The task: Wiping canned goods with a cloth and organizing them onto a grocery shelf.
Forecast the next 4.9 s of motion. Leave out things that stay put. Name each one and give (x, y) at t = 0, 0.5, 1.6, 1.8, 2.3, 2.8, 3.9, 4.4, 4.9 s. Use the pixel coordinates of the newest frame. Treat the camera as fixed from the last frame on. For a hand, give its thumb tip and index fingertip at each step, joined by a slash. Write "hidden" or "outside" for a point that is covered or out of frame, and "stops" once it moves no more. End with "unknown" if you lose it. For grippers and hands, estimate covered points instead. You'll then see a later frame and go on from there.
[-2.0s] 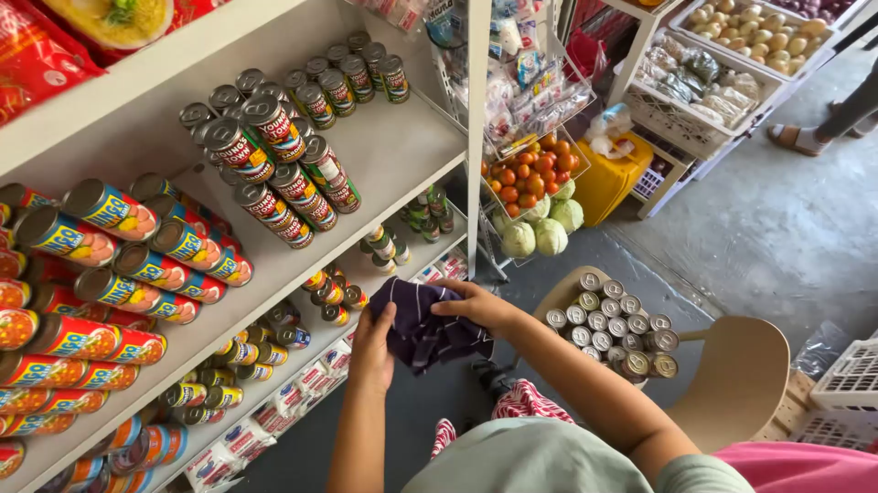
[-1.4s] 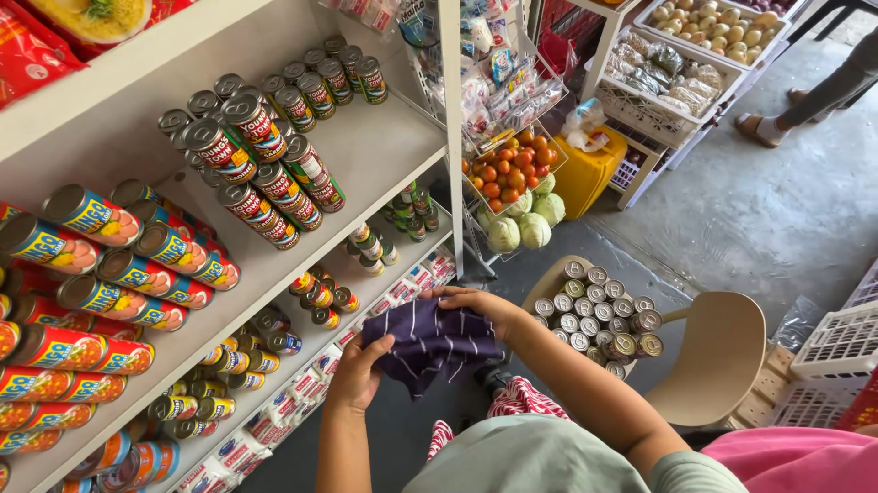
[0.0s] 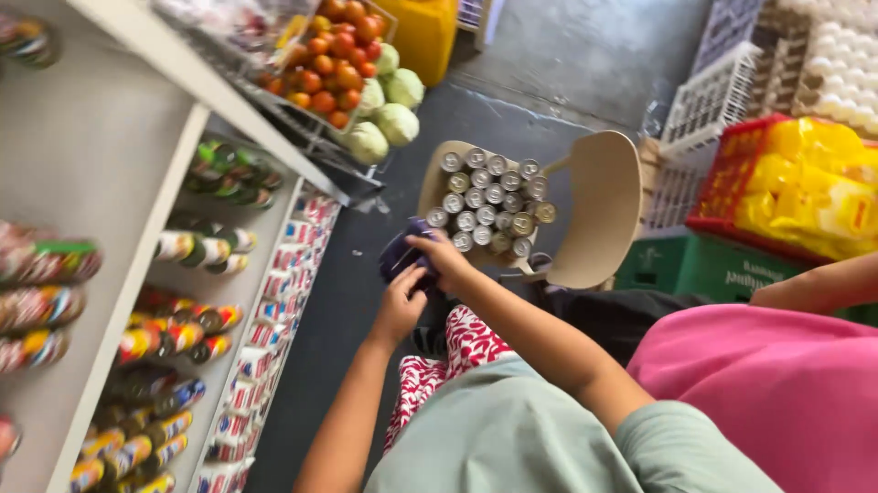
purple striped cloth: (407, 255) (596, 235) (259, 275) (235, 320) (244, 306) (261, 365) (261, 378) (257, 360) (254, 387)
green Young's Town sardine can: hidden (538, 244) (303, 286) (296, 297) (274, 333) hidden hidden (313, 364) (266, 376)
left hand: (421, 295)/(426, 270) (539, 263)/(534, 222) (232, 280)/(254, 265) (193, 320)/(223, 286) (192, 358)/(235, 319) (211, 381)/(238, 329) (209, 367)/(242, 316) (174, 360)/(206, 307) (203, 359)/(226, 310)
right hand: (411, 235)/(416, 232) (607, 225)/(624, 221) (288, 298)/(234, 259) (282, 357)/(230, 342) (264, 336)/(221, 302) (312, 384)/(261, 384) (319, 393)/(265, 398) (303, 380)/(247, 374) (313, 412)/(255, 410)

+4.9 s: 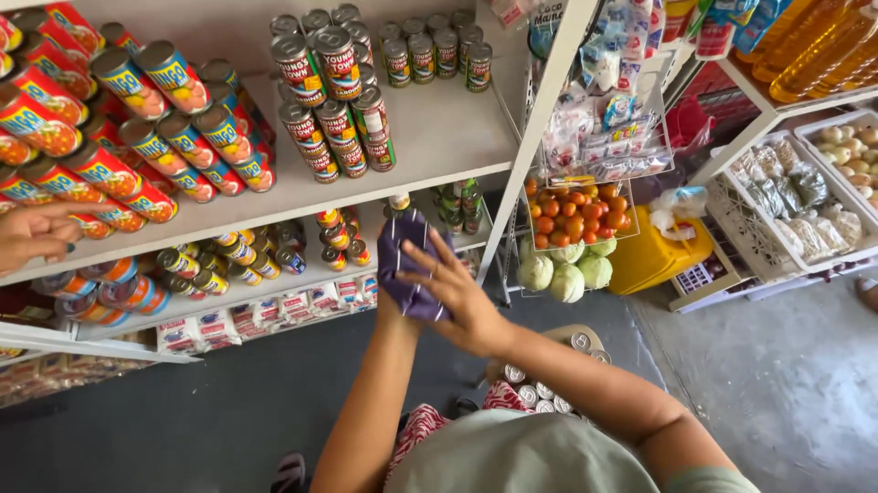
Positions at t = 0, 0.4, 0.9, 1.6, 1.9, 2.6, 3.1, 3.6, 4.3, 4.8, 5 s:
purple striped cloth: (412, 266) (449, 265) (450, 266) (458, 273) (436, 252) (446, 243) (436, 253) (435, 259) (453, 255) (416, 257) (405, 260)
green Young's Town sardine can: (401, 272) (385, 250) (388, 263) (383, 261) (417, 269) (432, 288) (427, 281) (422, 281) (422, 276) (426, 299) (427, 308)
left hand: (393, 228)/(423, 224) (432, 241)/(370, 227) (431, 257)/(379, 235) (425, 257)/(371, 237) (411, 256)/(421, 250) (410, 257)/(431, 257) (468, 292)/(438, 268) (455, 291)/(430, 265) (454, 293)/(427, 264) (376, 252)/(415, 253) (393, 258)/(428, 256)
right hand: (410, 314)/(398, 274) (461, 255)/(450, 252) (464, 252)/(459, 256) (473, 262)/(471, 258) (433, 274)/(420, 228) (445, 254)/(441, 230) (443, 261)/(435, 237) (436, 269)/(430, 245) (451, 261)/(447, 234) (415, 295)/(405, 257) (408, 297)/(397, 264)

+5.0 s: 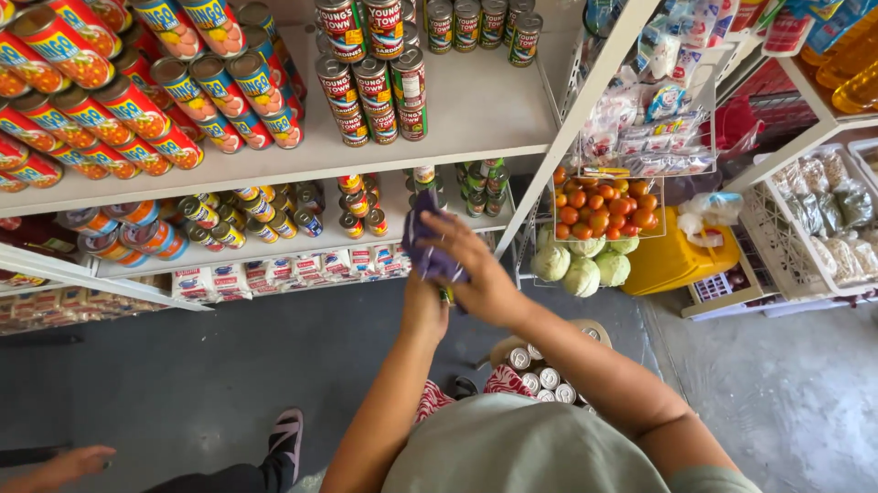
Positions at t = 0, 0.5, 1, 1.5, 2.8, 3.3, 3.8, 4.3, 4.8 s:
purple striped cloth: (428, 240) (472, 245) (477, 233) (453, 234) (484, 135) (478, 147) (476, 135) (501, 155) (520, 127)
green Young's Town sardine can: (444, 290) (450, 288) (455, 279) hidden (437, 134) (447, 154) (436, 130) (470, 110) (500, 94)
left hand: (415, 236)/(450, 238) (416, 246)/(450, 271) (430, 247)/(459, 249) (416, 209)/(437, 203) (392, 116)/(424, 102) (421, 122)/(437, 123) (442, 102)/(408, 89) (505, 142)/(461, 86) (518, 110)/(488, 87)
right hand: (428, 278)/(420, 243) (464, 260)/(473, 239) (475, 242)/(481, 221) (441, 269)/(438, 229) (481, 129)/(488, 104) (464, 166)/(472, 105) (469, 126)/(469, 108) (501, 133)/(508, 126) (517, 120)/(524, 121)

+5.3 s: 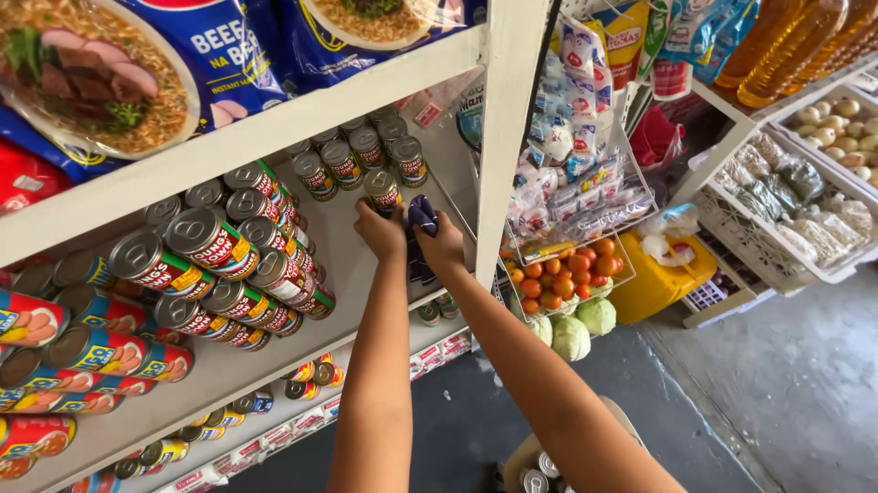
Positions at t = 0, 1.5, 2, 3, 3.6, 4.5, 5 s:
purple striped cloth: (421, 226) (504, 352) outside outside outside (339, 436) outside
green Young's Town sardine can: (383, 192) hidden hidden hidden hidden (234, 378) (234, 378)
green Young's Town sardine can: hidden hidden hidden outside outside (368, 449) (347, 432)
left hand: (403, 207)/(369, 201) (466, 426)/(461, 403) outside outside/(617, 476) outside (297, 439)/(341, 419) (295, 423)/(343, 385)
right hand: (414, 228)/(427, 217) (505, 364)/(513, 327) outside outside outside (373, 469)/(322, 448) outside

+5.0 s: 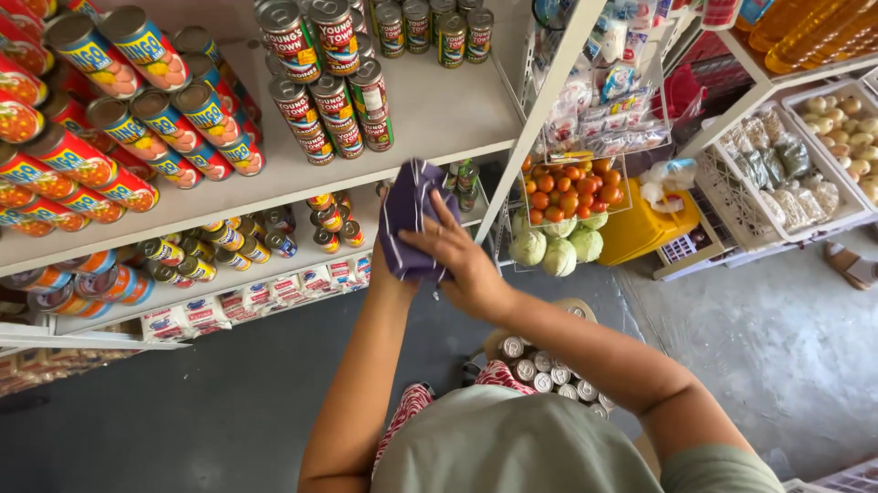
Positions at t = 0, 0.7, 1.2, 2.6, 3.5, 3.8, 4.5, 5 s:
purple striped cloth: (413, 222) (421, 229) (443, 211) (455, 251) (430, 234) (431, 237) (431, 233) (441, 213)
green Young's Town sardine can: (423, 220) (405, 193) (418, 223) (393, 206) (403, 193) (407, 202) (416, 222) (422, 236)
left hand: (384, 200)/(423, 186) (384, 202)/(410, 194) (387, 191)/(411, 195) (429, 205)/(369, 182) (382, 189)/(428, 188) (379, 187)/(422, 186) (379, 195)/(416, 199) (385, 197)/(429, 197)
right hand: (439, 261)/(400, 233) (437, 268)/(413, 226) (443, 221)/(443, 187) (465, 233)/(458, 234) (409, 270)/(402, 228) (418, 280)/(401, 245) (425, 271)/(413, 239) (440, 226)/(443, 198)

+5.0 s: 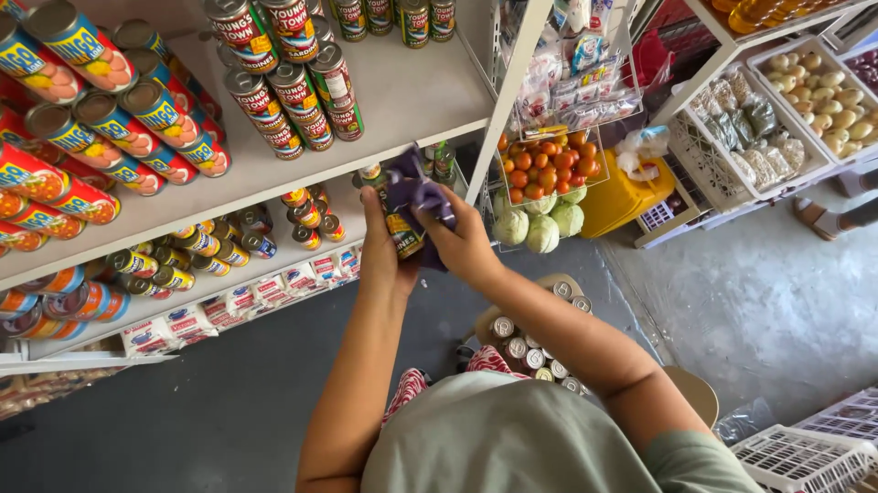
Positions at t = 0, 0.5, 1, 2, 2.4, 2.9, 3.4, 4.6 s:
purple striped cloth: (417, 203) (437, 244) (439, 209) (446, 188) (449, 161) (425, 79) (413, 57) (463, 161)
green Young's Town sardine can: (401, 227) (373, 201) (409, 220) (399, 201) (414, 140) (399, 73) (386, 36) (395, 20)
left hand: (358, 190)/(404, 188) (426, 205)/(348, 183) (439, 238)/(406, 198) (430, 211)/(394, 186) (439, 161)/(401, 129) (412, 90)/(380, 70) (399, 58)/(369, 45) (470, 215)/(465, 211)
right hand: (417, 216)/(418, 187) (441, 220)/(434, 219) (448, 224)/(429, 189) (447, 186)/(443, 158) (423, 174)/(440, 137) (417, 96)/(433, 75) (403, 67)/(424, 65) (457, 169)/(462, 137)

